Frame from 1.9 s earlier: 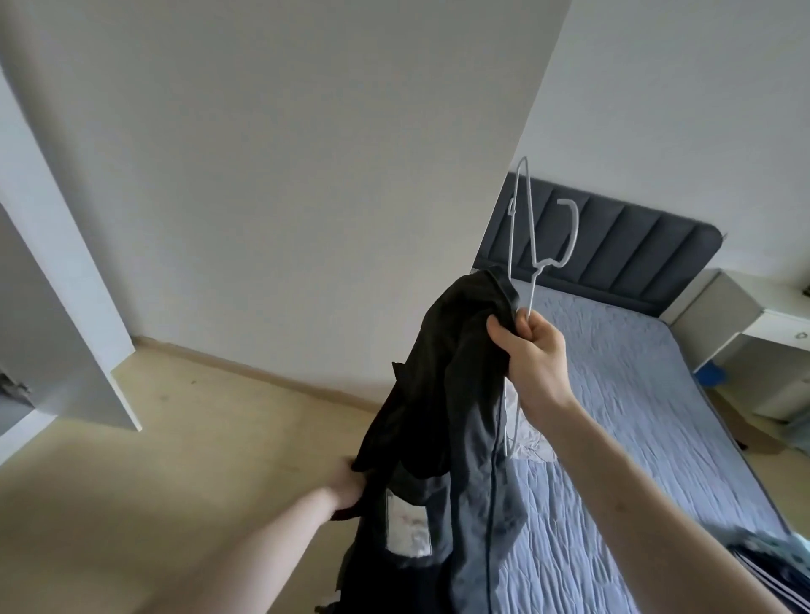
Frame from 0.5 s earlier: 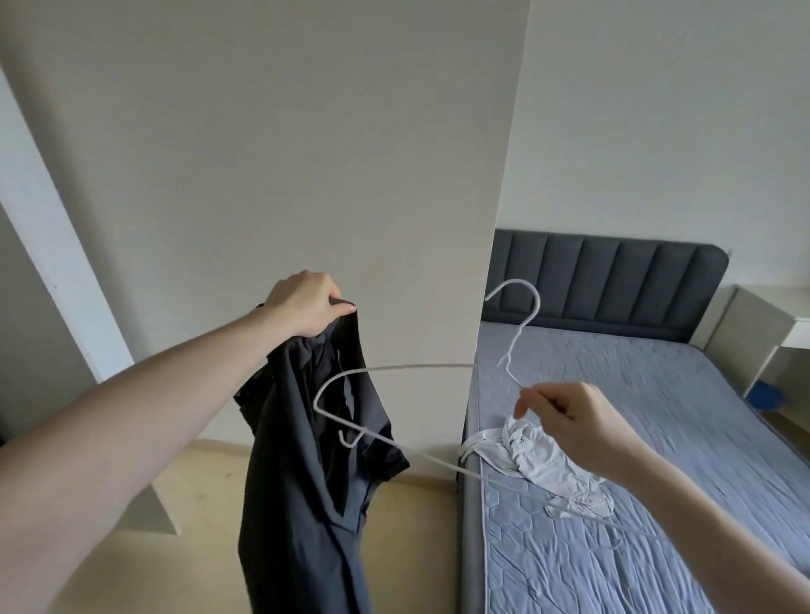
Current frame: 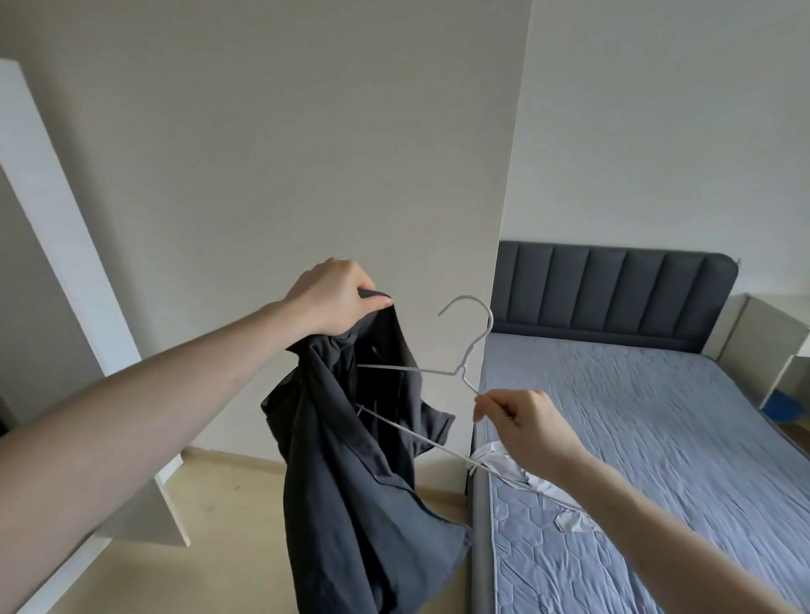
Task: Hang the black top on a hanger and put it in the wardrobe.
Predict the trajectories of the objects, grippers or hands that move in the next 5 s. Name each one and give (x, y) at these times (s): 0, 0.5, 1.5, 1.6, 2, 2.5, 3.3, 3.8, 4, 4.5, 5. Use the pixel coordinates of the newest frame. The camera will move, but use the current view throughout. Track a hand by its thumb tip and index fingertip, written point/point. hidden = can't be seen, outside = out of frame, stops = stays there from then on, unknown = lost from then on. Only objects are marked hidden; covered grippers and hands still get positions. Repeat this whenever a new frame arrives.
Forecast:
black top: (354, 462) (410, 468) (405, 429) (402, 428) (378, 420) (398, 425) (443, 415) (405, 407) (400, 418) (452, 412) (488, 412)
white wire hanger: (449, 411) (486, 412) (508, 321) (515, 322) (464, 322) (406, 348) (445, 280) (446, 303) (442, 314) (474, 286) (458, 292)
left hand: (388, 296)/(343, 292) (474, 348)/(414, 355) (423, 270)/(413, 285) (426, 267)/(417, 283) (372, 265)/(372, 275) (332, 292)/(322, 305) (372, 292)/(350, 300) (368, 276)/(345, 285) (365, 285)/(341, 293) (402, 285)/(393, 265) (497, 346)/(452, 346)
right hand: (483, 396)/(480, 424) (509, 393)/(511, 430) (467, 452)/(501, 426) (463, 432)/(480, 408) (490, 402)/(490, 406) (514, 305)/(505, 301) (410, 390)/(403, 361) (510, 332)/(517, 305) (509, 344)/(513, 324) (506, 316)/(512, 334) (497, 326)/(502, 342)

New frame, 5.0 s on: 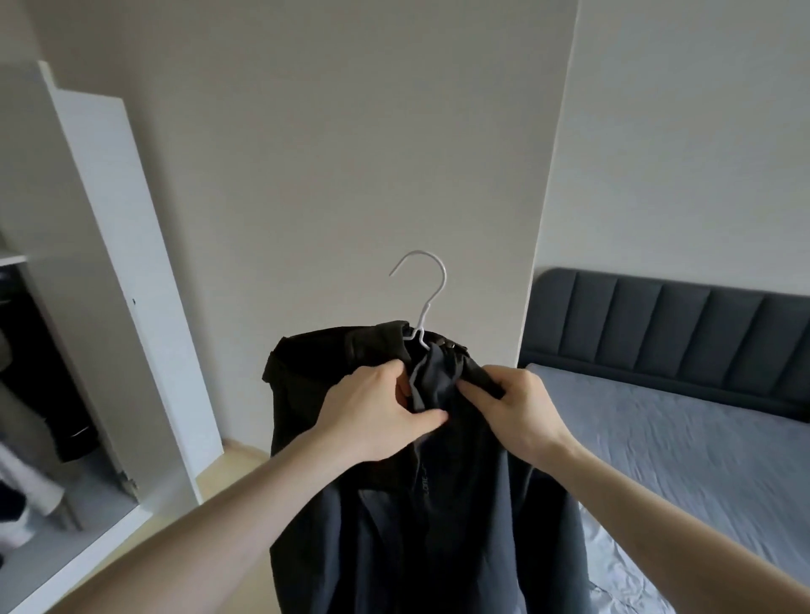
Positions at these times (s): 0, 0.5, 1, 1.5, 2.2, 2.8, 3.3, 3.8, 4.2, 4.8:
black top: (430, 481) (396, 490) (227, 482) outside outside outside outside outside outside outside
white wire hanger: (419, 339) (371, 363) (222, 374) outside outside outside outside outside outside outside
left hand: (448, 407)/(403, 399) (337, 394)/(329, 404) (193, 404)/(178, 404) outside outside outside outside outside outside outside
right hand: (463, 380)/(467, 399) (418, 404)/(441, 427) (275, 413)/(298, 425) (78, 407)/(89, 420) outside outside outside outside outside outside

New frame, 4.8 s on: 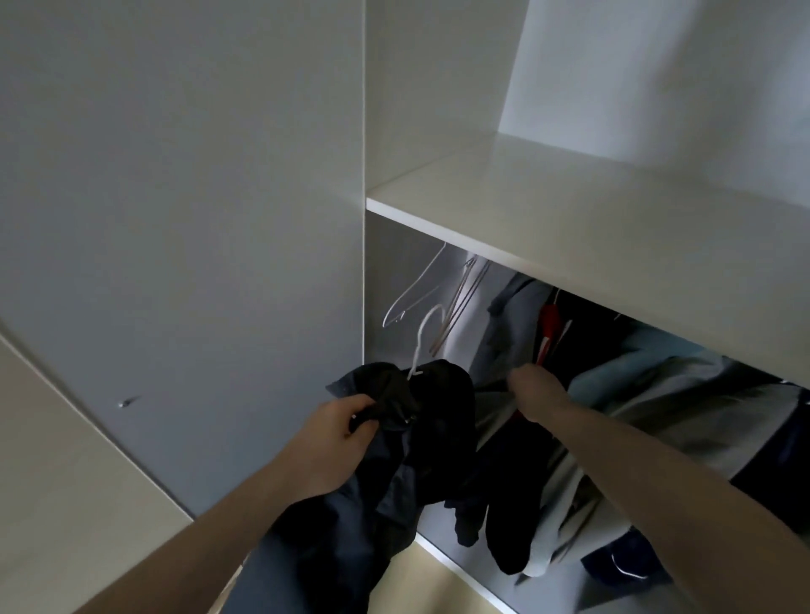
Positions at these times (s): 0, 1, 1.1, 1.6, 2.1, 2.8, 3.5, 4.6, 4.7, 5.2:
black top: (373, 481) (449, 412) (449, 408) (456, 400) (459, 413) (449, 400) (460, 399) (441, 394) stops
white wire hanger: (415, 363) (497, 273) (499, 270) (502, 275) (497, 276) (485, 270) hidden hidden hidden hidden
pink wire hanger: (456, 308) (456, 308) (456, 308) (456, 308) (456, 308) (456, 308) (456, 308) (456, 308) (456, 308) (445, 287)
dark gray long-sleeved garment: (504, 354) (529, 358) (531, 357) (531, 366) (534, 368) (519, 368) (520, 384) (498, 379) (497, 380) (501, 367)
left hand: (371, 420)/(382, 425) (480, 318)/(486, 319) (485, 313)/(491, 313) (493, 317)/(500, 317) (492, 326)/(497, 319) (474, 318)/(482, 313) (508, 307)/(514, 308) (437, 308)/(434, 295) (438, 307)/(438, 299) (436, 307)/(438, 312)
right hand: (529, 390)/(524, 393) (535, 397)/(535, 397) (535, 396)/(534, 395) (526, 397)/(519, 395) (534, 394)/(535, 403) (529, 359)/(533, 370) (541, 363)/(544, 370) (502, 369)/(502, 361) (499, 369)/(495, 361) (449, 325)/(459, 319)

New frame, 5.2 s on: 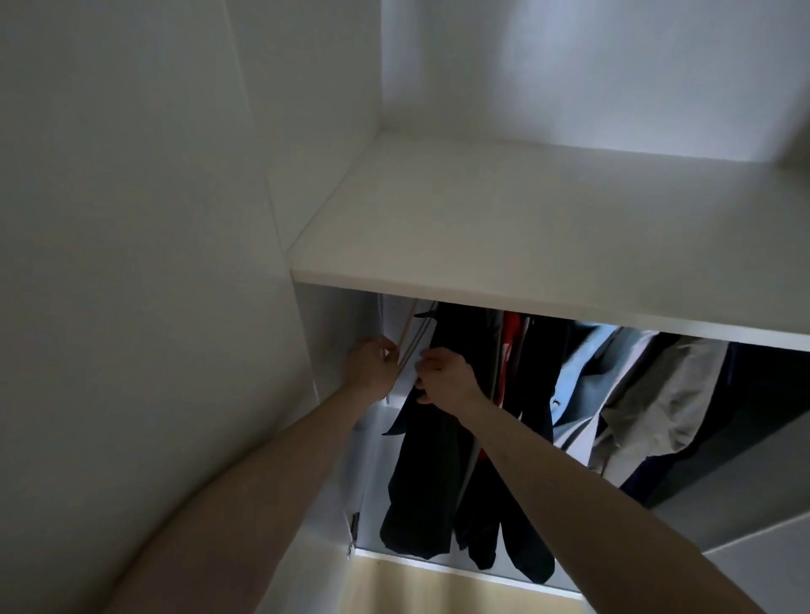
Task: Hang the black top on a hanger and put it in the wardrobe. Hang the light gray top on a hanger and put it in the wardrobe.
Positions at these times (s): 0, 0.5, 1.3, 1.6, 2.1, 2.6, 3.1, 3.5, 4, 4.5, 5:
pink wire hanger: (405, 335) (409, 350) (415, 366) (435, 421) outside hidden hidden hidden hidden hidden hidden
left hand: (391, 353)/(394, 357) (365, 365)/(381, 356) (379, 369)/(377, 375) (392, 380)/(388, 368) (437, 465)/(437, 431) outside unknown
right hand: (416, 370)/(420, 357) (410, 351)/(405, 350) (450, 384)/(431, 389) (471, 450)/(450, 448) outside unknown

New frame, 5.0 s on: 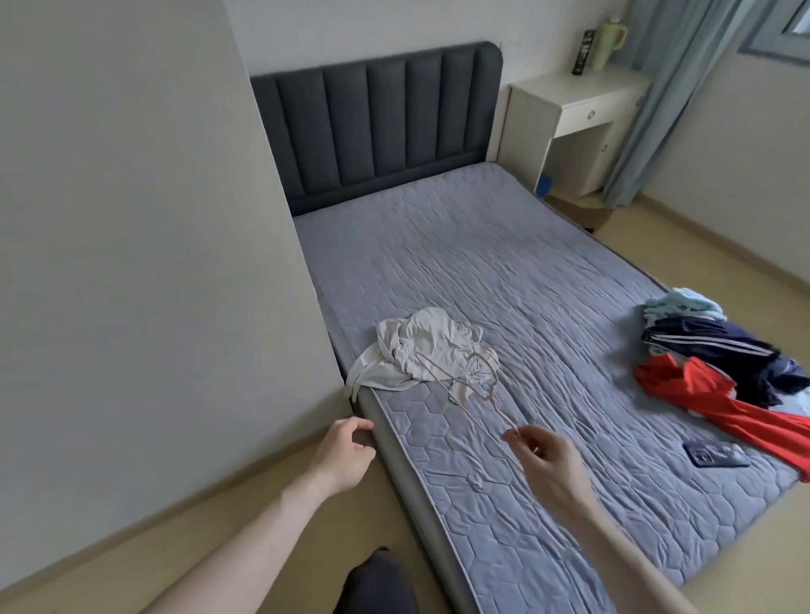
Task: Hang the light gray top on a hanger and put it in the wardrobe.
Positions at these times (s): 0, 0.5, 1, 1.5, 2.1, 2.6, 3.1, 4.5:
light gray top: (424, 352) (424, 352) (424, 351) (431, 326) (527, 404) (560, 447) (553, 426) (539, 513)
pink wire hanger: (481, 418) (454, 332) (450, 355) (482, 341) (602, 357) (641, 347) (692, 363) (608, 467)
left hand: (365, 451)/(372, 430) (381, 356)/(385, 353) (406, 355)/(407, 354) (425, 308)/(428, 305) (527, 316)/(533, 307) (504, 379)/(486, 360) (527, 474)/(520, 492) (511, 516)/(512, 510)
right hand: (507, 434)/(510, 452) (467, 343)/(472, 357) (456, 367)/(460, 376) (485, 359)/(490, 363) (565, 401)/(583, 363) (620, 342)/(670, 350) (663, 326)/(710, 341) (573, 449)/(600, 446)

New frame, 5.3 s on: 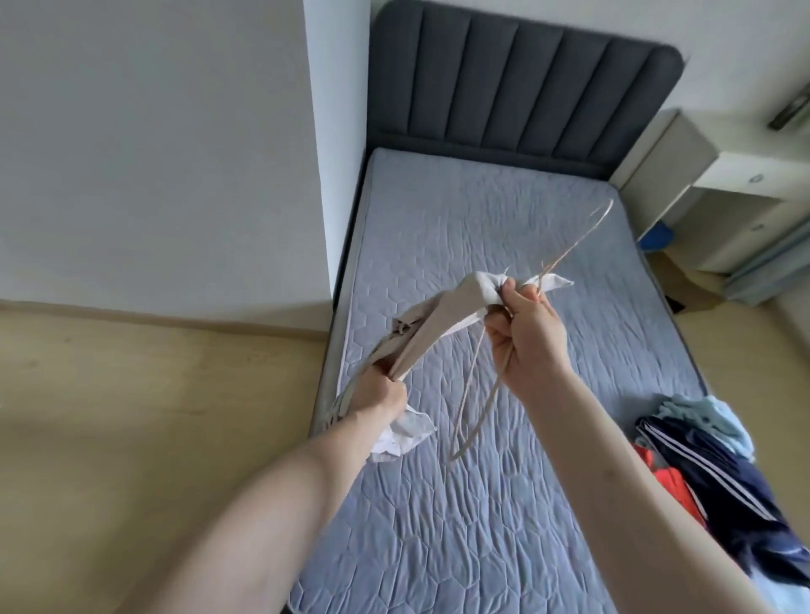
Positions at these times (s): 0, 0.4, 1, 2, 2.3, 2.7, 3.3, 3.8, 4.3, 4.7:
light gray top: (418, 348) (431, 378) (444, 403) (394, 496) (399, 503) (407, 504) (388, 470) (384, 415) (385, 312) (405, 298)
pink wire hanger: (500, 342) (607, 350) (623, 400) (496, 526) (495, 543) (516, 564) (529, 556) (465, 384) (474, 134) (581, 53)
left hand: (397, 372)/(391, 368) (300, 371)/(309, 370) (352, 349)/(352, 364) (351, 526)/(349, 528) (429, 485)/(432, 470) (448, 466)/(446, 464) (382, 399)/(387, 396) (367, 332)/(392, 333) (259, 190)/(277, 143) (275, 137)/(292, 150)
right hand: (498, 289)/(524, 302) (587, 301)/(607, 312) (610, 371)/(613, 372) (501, 548)/(501, 550) (495, 563)/(492, 559) (520, 578)/(519, 584) (533, 582)/(534, 588) (422, 390)/(448, 363) (443, 162)/(505, 143) (544, 80)/(637, 65)

